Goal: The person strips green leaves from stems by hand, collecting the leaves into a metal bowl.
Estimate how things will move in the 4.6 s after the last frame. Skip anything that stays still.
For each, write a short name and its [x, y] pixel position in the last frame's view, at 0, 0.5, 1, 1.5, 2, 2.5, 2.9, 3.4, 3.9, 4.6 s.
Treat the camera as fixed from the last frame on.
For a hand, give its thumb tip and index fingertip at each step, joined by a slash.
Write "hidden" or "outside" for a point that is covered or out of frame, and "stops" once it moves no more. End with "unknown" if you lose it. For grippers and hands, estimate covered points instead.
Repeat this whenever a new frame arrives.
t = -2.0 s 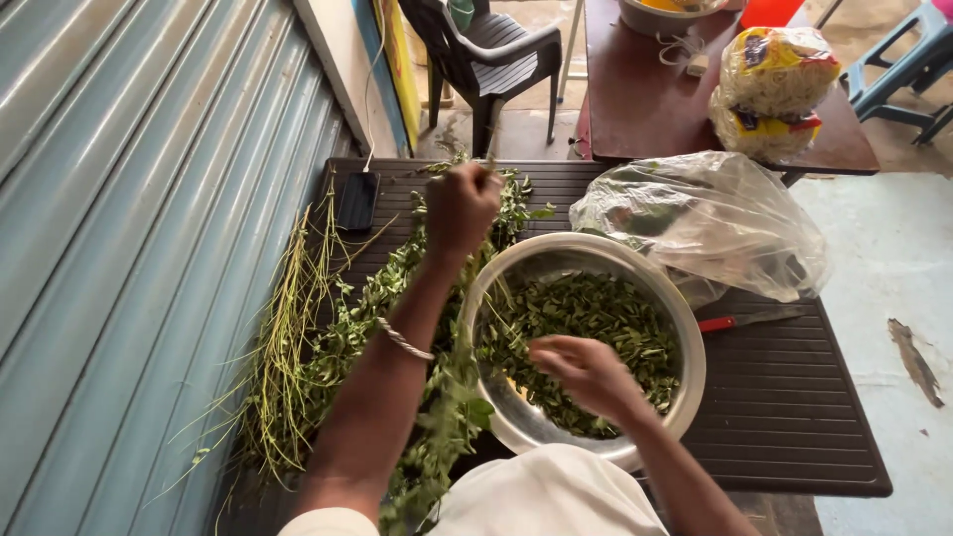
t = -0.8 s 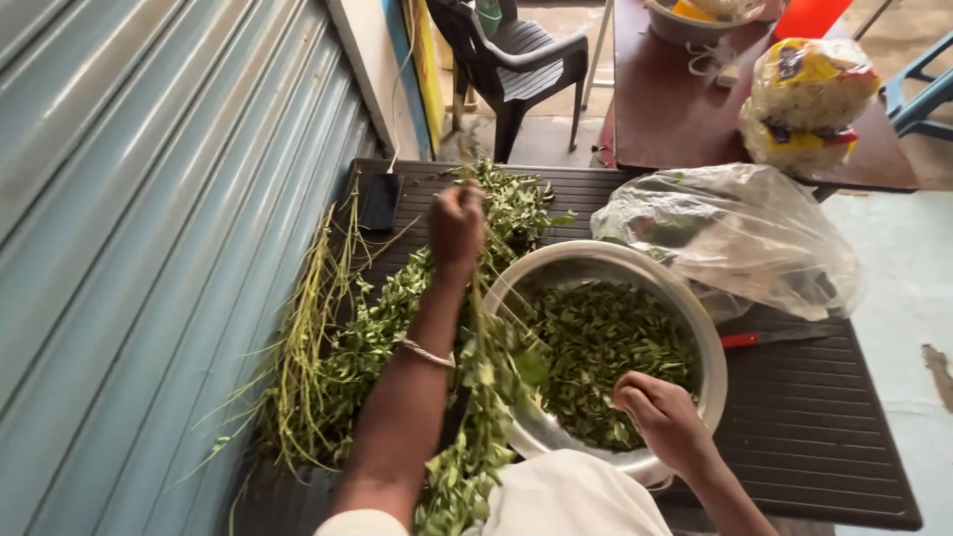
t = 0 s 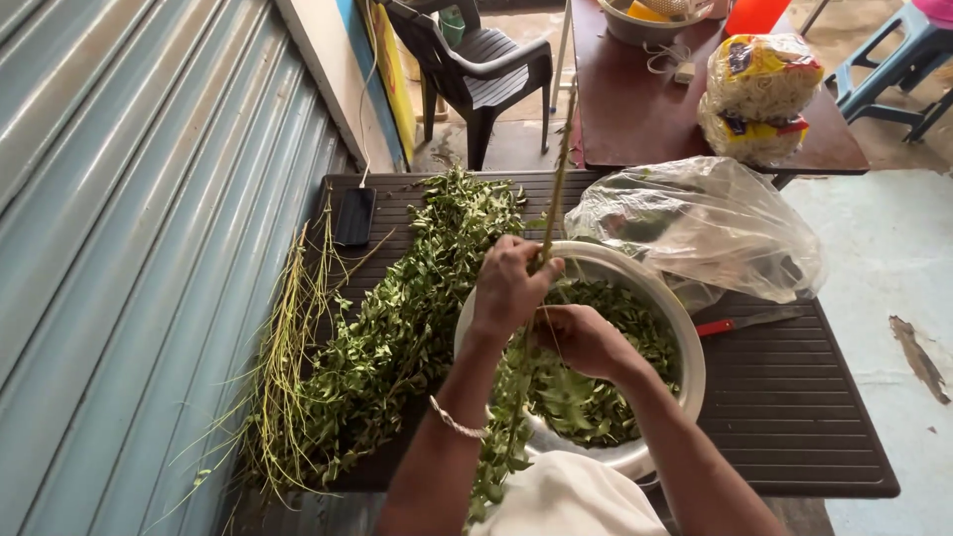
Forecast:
long curry leaf branch: [536, 295] [479, 307] [436, 256] [486, 274] [502, 279] [454, 296] [431, 296] [466, 298] [424, 301] [464, 299]
left hand: [559, 262]/[542, 257] [446, 210]/[458, 219] [396, 195]/[425, 186] [469, 217]/[495, 244] [489, 231]/[499, 245] [407, 233]/[422, 235] [386, 234]/[405, 245] [430, 233]/[443, 244] [363, 244]/[365, 246] [428, 246]/[435, 250]
right hand: [535, 338]/[529, 330] [537, 341]/[546, 360] [590, 300]/[589, 270] [497, 291]/[490, 291] [514, 324]/[496, 297] [532, 341]/[545, 350] [573, 336]/[562, 312] [504, 346]/[508, 345] [597, 324]/[590, 300] [510, 345]/[515, 349]

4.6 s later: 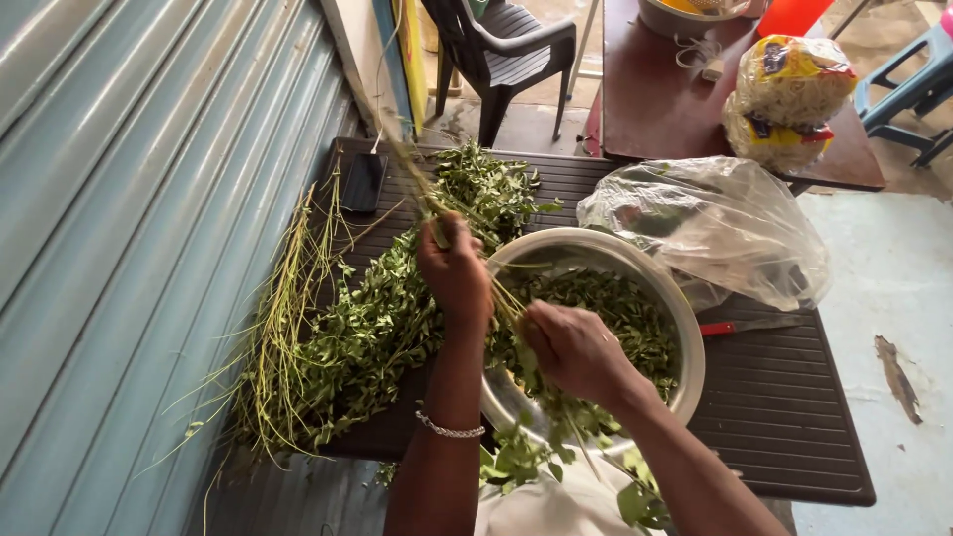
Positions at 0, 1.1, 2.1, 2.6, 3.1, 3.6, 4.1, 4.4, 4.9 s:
long curry leaf branch: [484, 275] [464, 270] [444, 283] [398, 273] [446, 271] [371, 292] [419, 275] [441, 271] [463, 288]
left hand: [451, 217]/[457, 222] [420, 201]/[434, 212] [380, 215]/[401, 224] [338, 210]/[364, 214] [400, 206]/[422, 217] [304, 237]/[326, 235] [369, 210]/[394, 212] [392, 206]/[419, 208] [422, 228]/[442, 228]
right hand: [527, 326]/[531, 331] [508, 344]/[513, 333] [588, 389]/[594, 406] [630, 337]/[628, 307] [512, 356]/[530, 364] [629, 374]/[626, 380] [610, 337]/[601, 317] [520, 370]/[505, 339] [518, 361]/[523, 355]

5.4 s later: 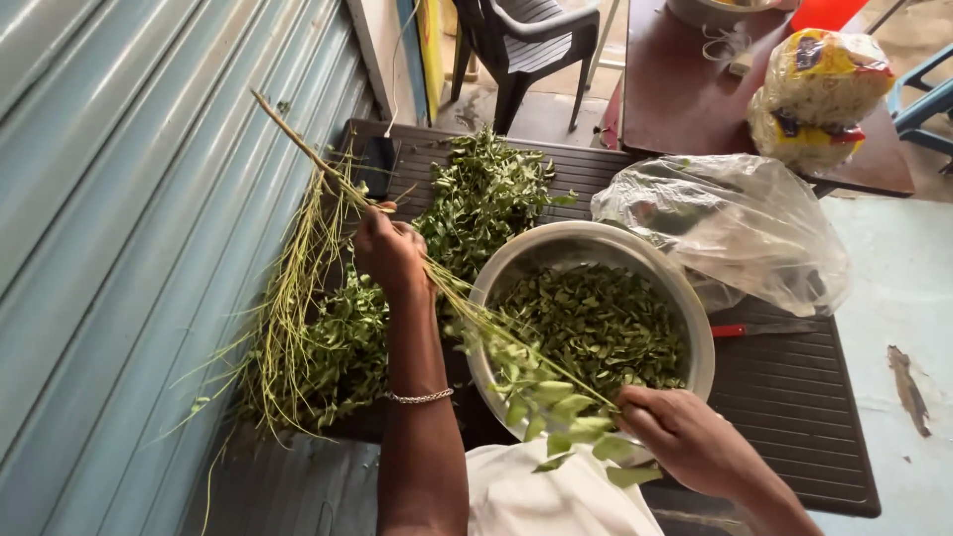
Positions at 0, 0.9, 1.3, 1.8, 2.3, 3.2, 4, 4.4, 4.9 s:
long curry leaf branch: [429, 268] [453, 220] [499, 226] [444, 261] [460, 247] [402, 265] [418, 266] [394, 263] [385, 243]
left hand: [373, 213]/[391, 208] [440, 161]/[461, 157] [491, 174]/[515, 178] [408, 183]/[433, 181] [436, 179]/[470, 185] [354, 188]/[388, 191] [370, 196]/[401, 197] [331, 186]/[355, 187] [326, 180]/[360, 182]
right hand: [624, 413]/[634, 428] [565, 346]/[560, 318] [501, 280]/[498, 263] [532, 329]/[547, 337] [583, 296]/[576, 280] [617, 341]/[612, 333] [556, 370]/[570, 382] [647, 403]/[651, 423] [613, 348]/[603, 322]

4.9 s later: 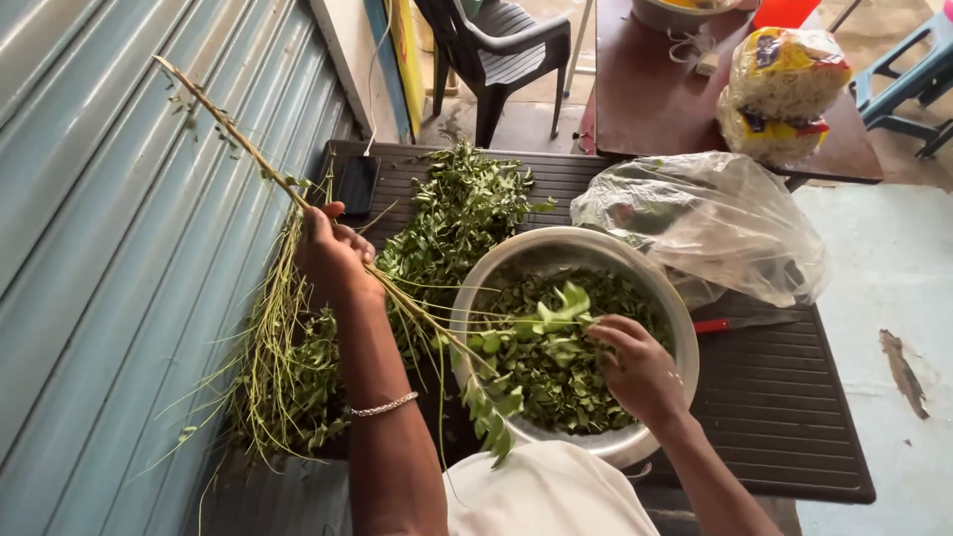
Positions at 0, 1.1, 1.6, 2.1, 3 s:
long curry leaf branch: [369, 268] [377, 287] [389, 266] [408, 265] [338, 228]
left hand: [308, 211]/[342, 210] [317, 241]/[347, 240] [323, 222]/[357, 216] [347, 226]/[375, 220] [295, 163]/[327, 169]
right hand: [601, 355]/[590, 330] [614, 417]/[617, 430] [553, 360]/[538, 331] [478, 325]/[468, 329] [631, 381]/[642, 367]

